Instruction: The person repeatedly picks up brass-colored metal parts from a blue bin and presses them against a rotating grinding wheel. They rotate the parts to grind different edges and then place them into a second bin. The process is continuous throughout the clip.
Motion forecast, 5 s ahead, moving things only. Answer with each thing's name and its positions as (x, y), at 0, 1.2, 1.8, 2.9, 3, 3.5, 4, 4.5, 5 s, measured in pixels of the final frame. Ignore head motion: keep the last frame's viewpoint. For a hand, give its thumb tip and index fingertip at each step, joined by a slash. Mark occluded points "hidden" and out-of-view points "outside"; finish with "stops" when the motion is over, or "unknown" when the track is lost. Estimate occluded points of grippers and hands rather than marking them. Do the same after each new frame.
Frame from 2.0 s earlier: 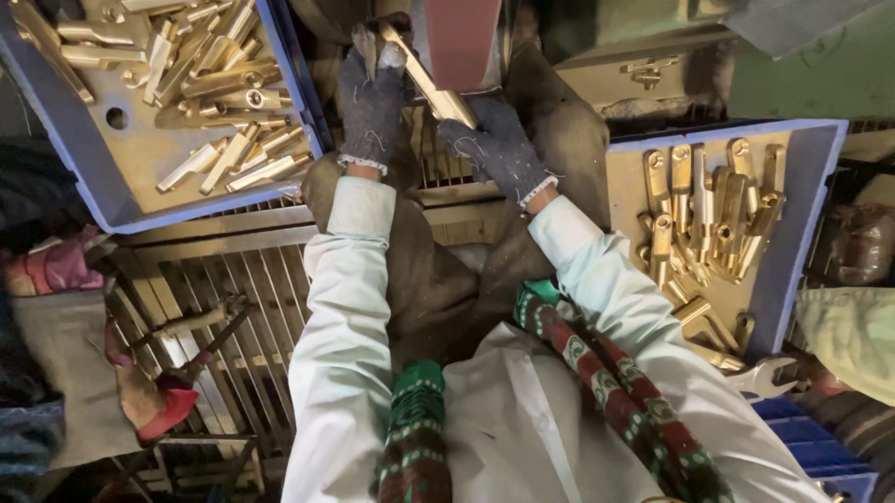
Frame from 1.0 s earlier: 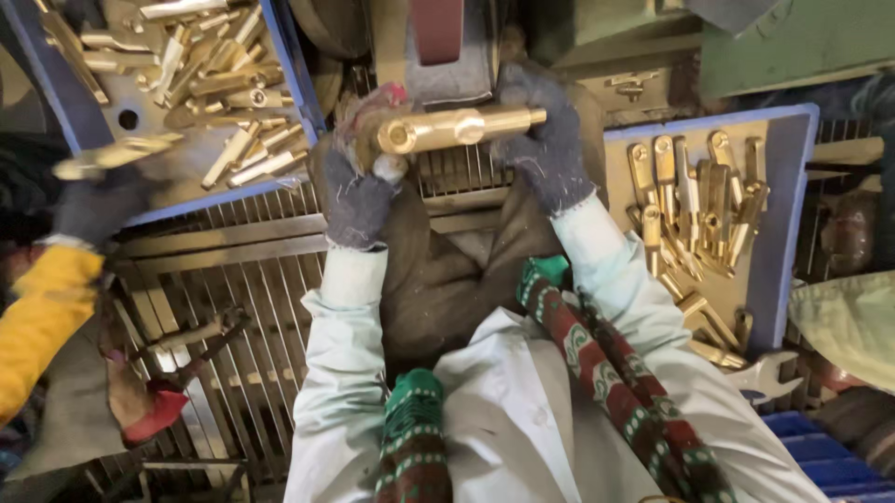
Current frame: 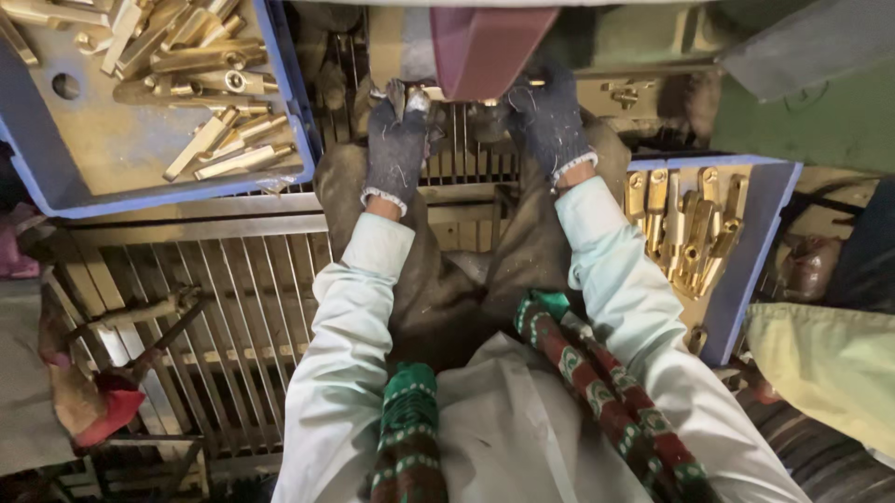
brass handle part with eye hole: (468, 96) (538, 145) (508, 100) (497, 97) (498, 96) (484, 108) (506, 227) (473, 153) (483, 148)
left hand: (421, 102)/(422, 103) (482, 162)/(480, 125) (465, 102)/(462, 99) (447, 105)/(440, 104) (448, 111)/(446, 102) (434, 113)/(431, 113) (465, 226)/(464, 184) (465, 117)/(471, 98) (460, 109)/(460, 108)
right hand: (509, 92)/(522, 64) (578, 164)/(601, 117) (547, 100)/(565, 75) (526, 93)/(553, 67) (543, 115)/(572, 62) (516, 96)/(528, 73) (505, 267)/(537, 216) (458, 208)/(461, 167) (473, 187)/(461, 176)

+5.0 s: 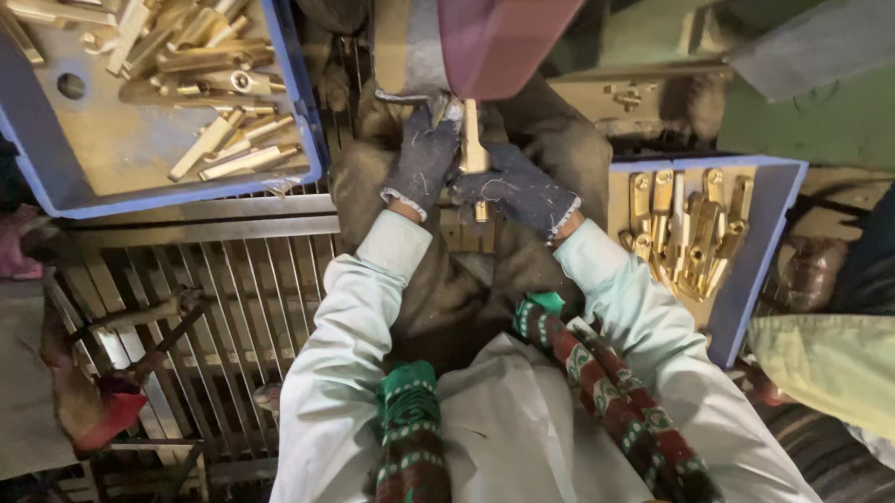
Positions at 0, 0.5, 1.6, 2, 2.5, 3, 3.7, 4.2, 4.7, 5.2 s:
brass handle part with eye hole: (474, 151) (485, 210) (464, 145) (475, 174) (192, 148) stops
left hand: (452, 112)/(453, 112) (454, 181)/(461, 153) (443, 110)/(454, 117) (457, 136)/(468, 128) (135, 152)/(155, 139) (351, 155)/(320, 153) (321, 136)/(321, 131) (242, 132)/(221, 140) (336, 171)/(308, 145) (351, 172)/(323, 146)
right hand: (463, 188)/(452, 178) (472, 265)/(463, 217) (447, 188)/(446, 181) (458, 216)/(457, 180) (590, 263)/(597, 232) (498, 264)/(505, 251) (391, 207)/(407, 199) (505, 276)/(502, 253) (552, 377)/(530, 360) (472, 379)/(457, 344)

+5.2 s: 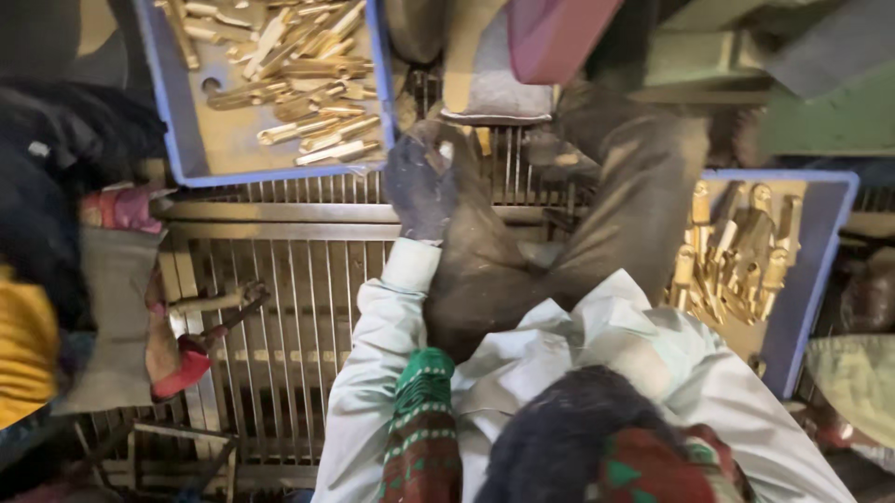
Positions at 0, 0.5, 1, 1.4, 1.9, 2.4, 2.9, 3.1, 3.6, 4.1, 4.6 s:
brass handle part with eye hole: hidden hidden hidden hidden hidden (682, 271) (574, 203) (567, 188) (536, 94) (533, 88) (546, 135)
left hand: (439, 158)/(419, 134) (451, 157)/(421, 132) (442, 153)/(419, 132) (420, 200)/(432, 184) (495, 172)/(501, 161) (491, 168)/(517, 161) (548, 193)/(551, 157) (523, 183)/(518, 147) (488, 112)/(479, 102) (495, 92)/(491, 95) (516, 147)/(511, 103)
right hand: (546, 335)/(532, 302) (559, 298)/(547, 257) (559, 296)/(539, 247) (587, 330)/(572, 280) (674, 258)/(702, 250) (665, 261)/(676, 248) (575, 243)/(597, 166) (602, 225)/(613, 150) (582, 82)/(583, 65) (577, 76)/(594, 65) (564, 169)/(584, 127)

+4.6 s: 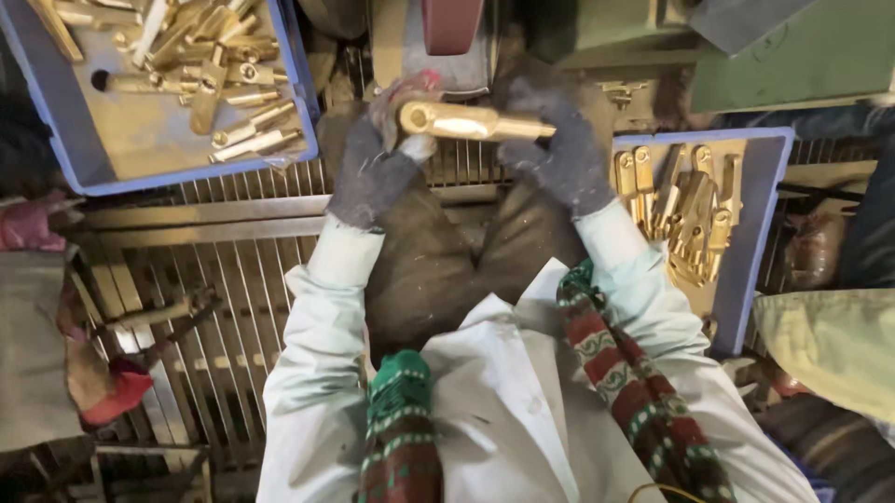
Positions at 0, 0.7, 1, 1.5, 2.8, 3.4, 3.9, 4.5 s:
brass handle part with eye hole: (473, 123) (433, 67) (434, 63) (435, 68) (473, 73) (492, 132) (506, 80) (498, 62)
left hand: (437, 138)/(429, 91) (413, 29)/(399, 27) (407, 38)/(404, 44) (393, 42)/(382, 18) (422, 75)/(417, 75) (426, 162)/(430, 107) (461, 89)/(464, 75) (448, 73)/(450, 73)
right hand: (498, 156)/(514, 111) (445, 107)/(445, 109) (441, 93)/(446, 101) (442, 108)/(451, 88) (482, 51)/(496, 45) (530, 137)/(552, 106) (547, 81)/(556, 63) (534, 60)/(563, 30)

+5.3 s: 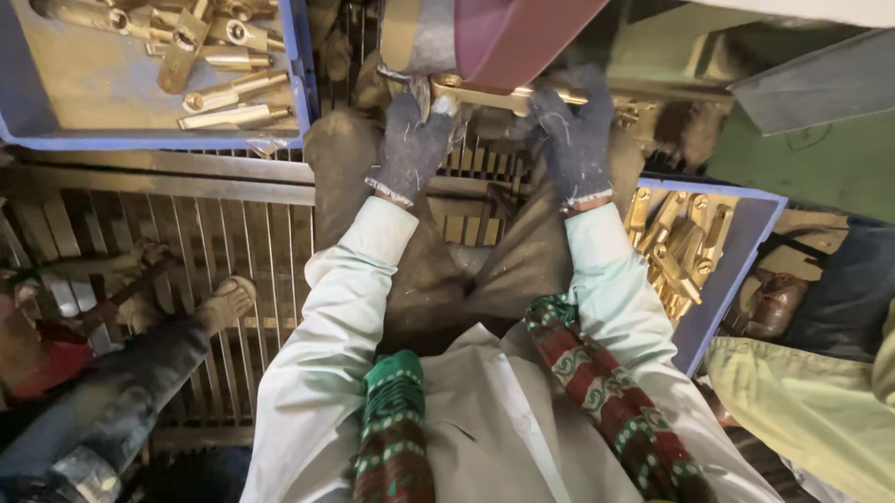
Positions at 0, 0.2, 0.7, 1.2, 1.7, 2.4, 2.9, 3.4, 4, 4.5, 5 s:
brass handle part with eye hole: (503, 96) (501, 90) (504, 189) (479, 147) (474, 162) (500, 262) (477, 158) (481, 145) (394, 191) (217, 132) (166, 132)
brass handle part with eye hole: (638, 212) (638, 212) (638, 212) (638, 212) (638, 212) (638, 212) (638, 212) (638, 212) (638, 212) (604, 217) (564, 222)
left hand: (450, 97)/(439, 95) (451, 95)/(455, 94) (460, 207)/(457, 146) (474, 126)/(477, 103) (463, 119)/(471, 117) (506, 286)/(531, 230) (474, 120)/(485, 105) (460, 107)/(461, 96) (347, 166)/(355, 141) (196, 136)/(209, 111) (344, 131)/(360, 98)
right hand: (539, 93)/(575, 63) (544, 98)/(571, 66) (517, 235)/(551, 199) (464, 200)/(479, 138) (467, 200)/(456, 185) (503, 315)/(480, 280) (454, 213)/(466, 169) (490, 146)/(467, 144) (507, 263)/(526, 230) (594, 223)/(612, 218) (612, 238)/(615, 232)

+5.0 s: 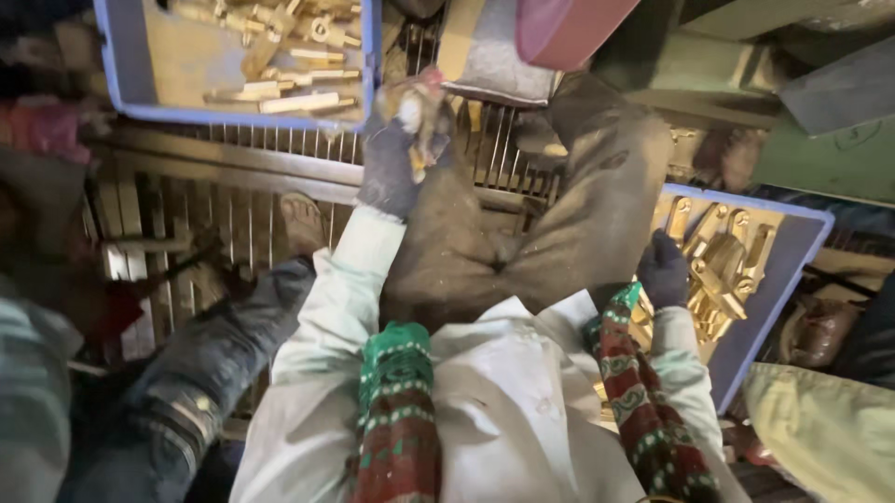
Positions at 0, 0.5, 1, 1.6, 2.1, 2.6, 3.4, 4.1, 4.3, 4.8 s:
brass handle part with eye hole: (598, 222) (554, 213) (547, 115) (548, 97) (508, 132) (501, 81) (520, 115) (538, 100) (530, 98) (538, 95)
left hand: (402, 101)/(418, 76) (522, 218)/(530, 180) (492, 128)/(495, 104) (504, 87)/(495, 93) (475, 141)/(470, 99) (460, 58)/(443, 33) (480, 97)/(465, 57) (482, 112)/(483, 95) (487, 93)/(486, 95) (494, 92)/(496, 87)
right hand: (649, 241)/(653, 237) (569, 265)/(597, 221) (589, 129)/(606, 101) (588, 92)/(604, 77) (530, 172)/(545, 139) (525, 120)/(517, 124) (543, 166)/(559, 135) (573, 106)/(599, 77) (569, 99)/(596, 78) (578, 96)/(612, 66)

